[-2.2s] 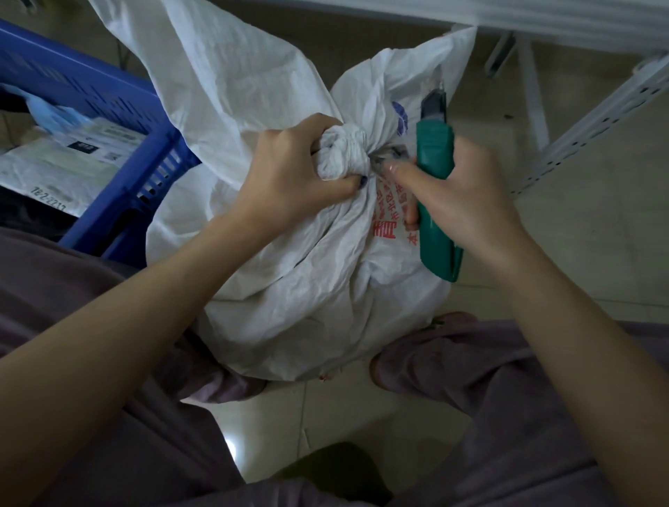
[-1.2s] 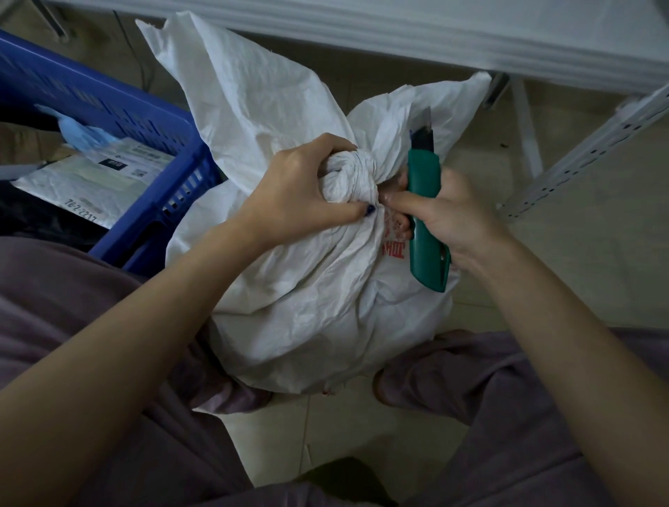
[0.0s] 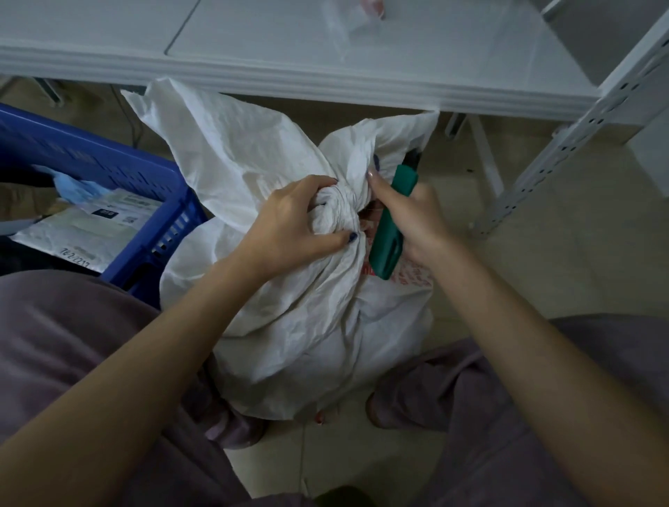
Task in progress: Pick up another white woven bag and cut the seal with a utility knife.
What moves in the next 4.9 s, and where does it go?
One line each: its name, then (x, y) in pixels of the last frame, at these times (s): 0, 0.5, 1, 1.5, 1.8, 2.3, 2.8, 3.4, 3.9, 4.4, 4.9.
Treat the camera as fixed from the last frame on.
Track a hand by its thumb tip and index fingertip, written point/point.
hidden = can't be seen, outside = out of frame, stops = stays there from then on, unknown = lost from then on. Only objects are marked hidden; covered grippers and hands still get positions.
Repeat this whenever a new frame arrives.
white woven bag with red print: (305, 274) (297, 234) (326, 36) outside (362, 42) outside outside (322, 160) (306, 198) (300, 274) (306, 279)
green utility knife: (395, 214) (392, 56) hidden hidden outside hidden hidden outside (531, 65) (425, 206) (394, 209)
left hand: (352, 235)/(333, 183) (297, 116)/(282, 54) outside unknown
right hand: (364, 173)/(366, 191) (340, 24)/(364, 29) unknown

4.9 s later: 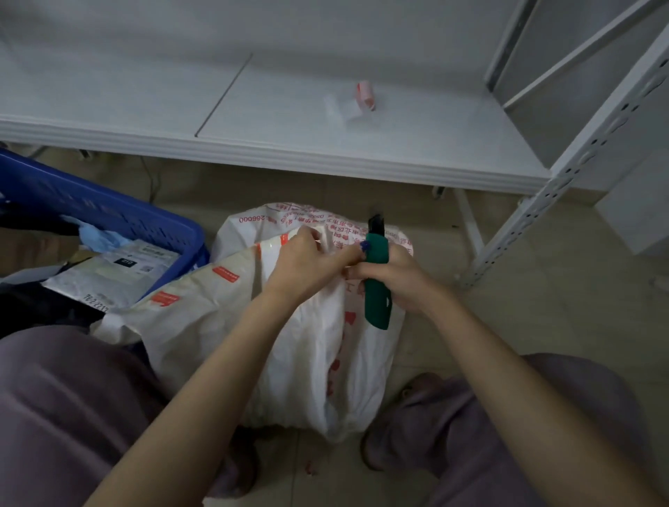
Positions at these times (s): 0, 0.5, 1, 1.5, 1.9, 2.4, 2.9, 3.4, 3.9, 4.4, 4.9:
white woven bag with red print: (303, 329) (289, 351) (294, 325) (330, 318) (327, 323) (312, 321) (303, 318) (304, 320) (307, 321) (318, 294) (324, 287)
green utility knife: (377, 272) (338, 266) (380, 224) (377, 191) (320, 238) (315, 236) (269, 244) (281, 250) (290, 255) (316, 198) (360, 197)
left hand: (354, 243)/(325, 246) (297, 319)/(288, 318) (212, 300)/(158, 275) (265, 277)/(245, 274) (283, 273)/(254, 256) (235, 276)/(207, 270) (214, 270)/(193, 260) (210, 278)/(201, 278) (221, 289)/(215, 285) (229, 205)/(232, 200) (245, 221)/(251, 212)
right hand: (343, 275)/(353, 265) (285, 260)/(306, 274) (384, 245)/(377, 231) (356, 216)/(355, 200) (292, 258)/(298, 240) (283, 252)/(273, 239) (228, 265)/(232, 260) (241, 269)/(250, 262) (252, 275)/(263, 265) (279, 204)/(286, 198) (327, 181)/(331, 199)

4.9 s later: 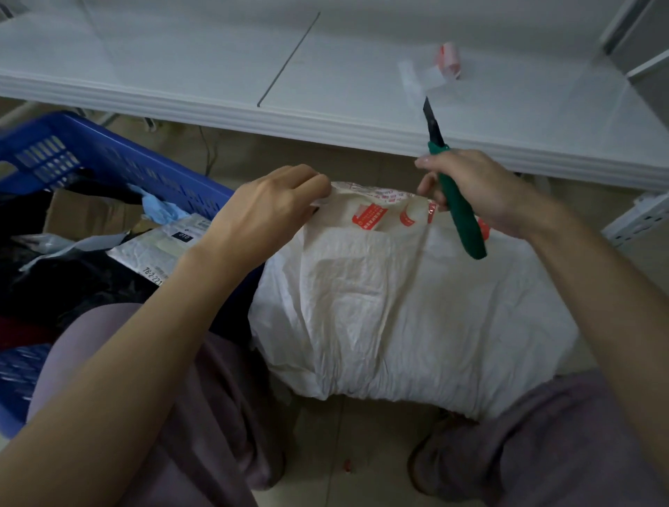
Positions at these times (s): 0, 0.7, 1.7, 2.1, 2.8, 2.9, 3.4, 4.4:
white woven bag with red print: (397, 293) (390, 303) (392, 309) (393, 307) (395, 306) (397, 306) (395, 306) (401, 309)
green utility knife: (453, 186) (419, 195) (409, 213) (405, 216) (420, 216) (419, 206) stops
left hand: (313, 207)/(320, 197) (307, 220)/(316, 211) (314, 226)/(324, 221) (313, 226)/(323, 223) (303, 223)/(315, 221) (301, 222)/(311, 219) (300, 222)/(311, 221) (306, 222)/(320, 222)
right hand: (413, 165)/(414, 187) (403, 219)/(404, 202) (381, 221)/(396, 224) (378, 229)/(387, 229) (400, 221)/(394, 208) (405, 213)/(396, 208) (408, 220)/(401, 219) (409, 220)/(401, 213)

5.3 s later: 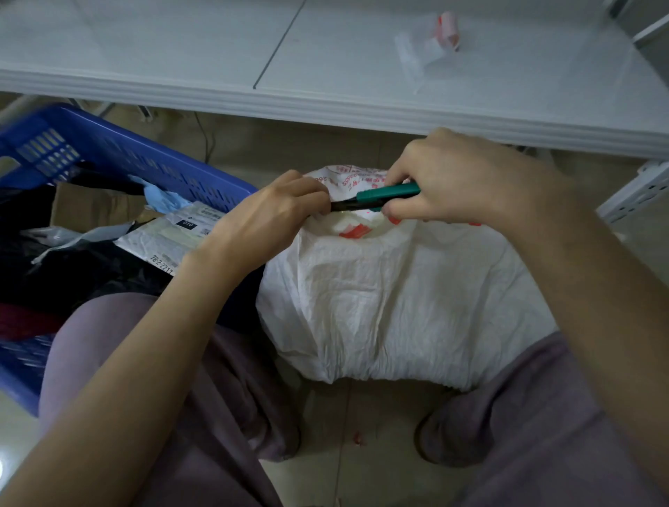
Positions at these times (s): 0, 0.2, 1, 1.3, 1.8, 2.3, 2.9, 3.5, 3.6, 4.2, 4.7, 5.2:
white woven bag with red print: (397, 282) (395, 281) (391, 287) (394, 287) (401, 288) (390, 289) (399, 257) (395, 274) (396, 274) (400, 278) (398, 279) (394, 280)
green utility knife: (402, 192) (396, 194) (395, 206) (411, 206) (454, 203) (376, 191) (411, 91) (423, 128) (416, 131) (410, 164) (399, 175) (391, 191)
left hand: (305, 209)/(321, 214) (297, 209)/(315, 214) (285, 215)/(305, 211) (293, 217)/(315, 213) (279, 212)/(296, 209) (284, 217)/(287, 207) (298, 202)/(283, 187) (293, 202)/(296, 198) (291, 203)/(301, 189) (282, 208)/(303, 192) (286, 208)/(305, 198) (278, 208)/(297, 209)
right hand: (386, 203)/(384, 205) (380, 206)/(378, 211) (372, 220)/(370, 212) (387, 223)/(386, 216) (429, 219)/(443, 220) (353, 233)/(368, 200) (363, 146)/(391, 121) (391, 173)/(407, 149) (389, 178)/(402, 157) (393, 170)/(395, 168) (381, 181)/(384, 182) (374, 195)/(380, 199)

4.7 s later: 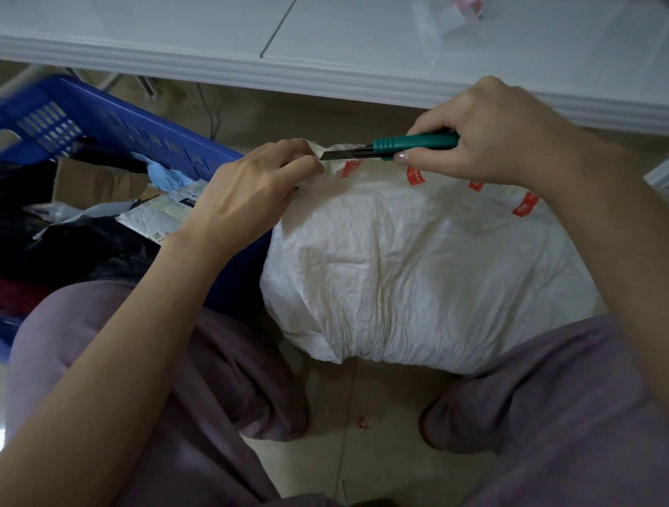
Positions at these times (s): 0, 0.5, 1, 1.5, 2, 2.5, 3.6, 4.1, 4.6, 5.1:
white woven bag with red print: (413, 259) (408, 260) (406, 260) (405, 262) (403, 261) (413, 258) (416, 223) (496, 110) (598, 97) (501, 133)
green utility knife: (418, 144) (408, 163) (414, 154) (402, 163) (399, 170) (442, 135) (440, 26) hidden hidden outside
left hand: (294, 181)/(315, 169) (286, 181)/(306, 182) (292, 188)/(304, 190) (292, 191)/(307, 191) (280, 188)/(307, 184) (262, 186)/(286, 167) (301, 98)/(294, 76) outside unknown
right hand: (399, 150)/(402, 153) (391, 166)/(396, 172) (399, 158)/(404, 165) (386, 167)/(388, 170) (382, 175)/(380, 168) (410, 145)/(421, 155) (393, 77)/(421, 55) unknown

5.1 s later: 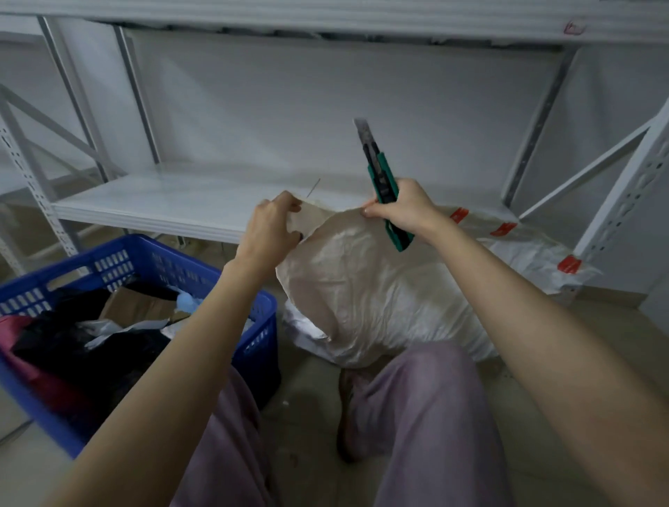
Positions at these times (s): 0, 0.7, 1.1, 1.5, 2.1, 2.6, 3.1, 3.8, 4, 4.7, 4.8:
white woven bag with red print: (402, 282) (381, 333) (387, 331) (383, 333) (372, 340) (368, 339) stops
green utility knife: (384, 188) (384, 281) (390, 284) (385, 281) (370, 296) (363, 296) (361, 294) (360, 297) (365, 297) stops
left hand: (297, 232)/(294, 206) (328, 317)/(337, 291) (328, 304)/(330, 283) (323, 307)/(322, 281) (321, 315)/(322, 287) (323, 319)/(321, 287) (319, 323)/(317, 289) (320, 323)/(318, 290) (314, 326)/(313, 291) (319, 336)/(316, 296) (318, 339)/(318, 298)
right hand: (360, 212)/(366, 206) (374, 281)/(382, 289) (384, 283)/(387, 282) (373, 281)/(380, 274) (359, 293)/(368, 290) (350, 295)/(363, 291) (349, 294)/(361, 288) (350, 296)/(361, 290) (355, 297)/(364, 290) (349, 300)/(358, 293) (353, 300)/(361, 294)

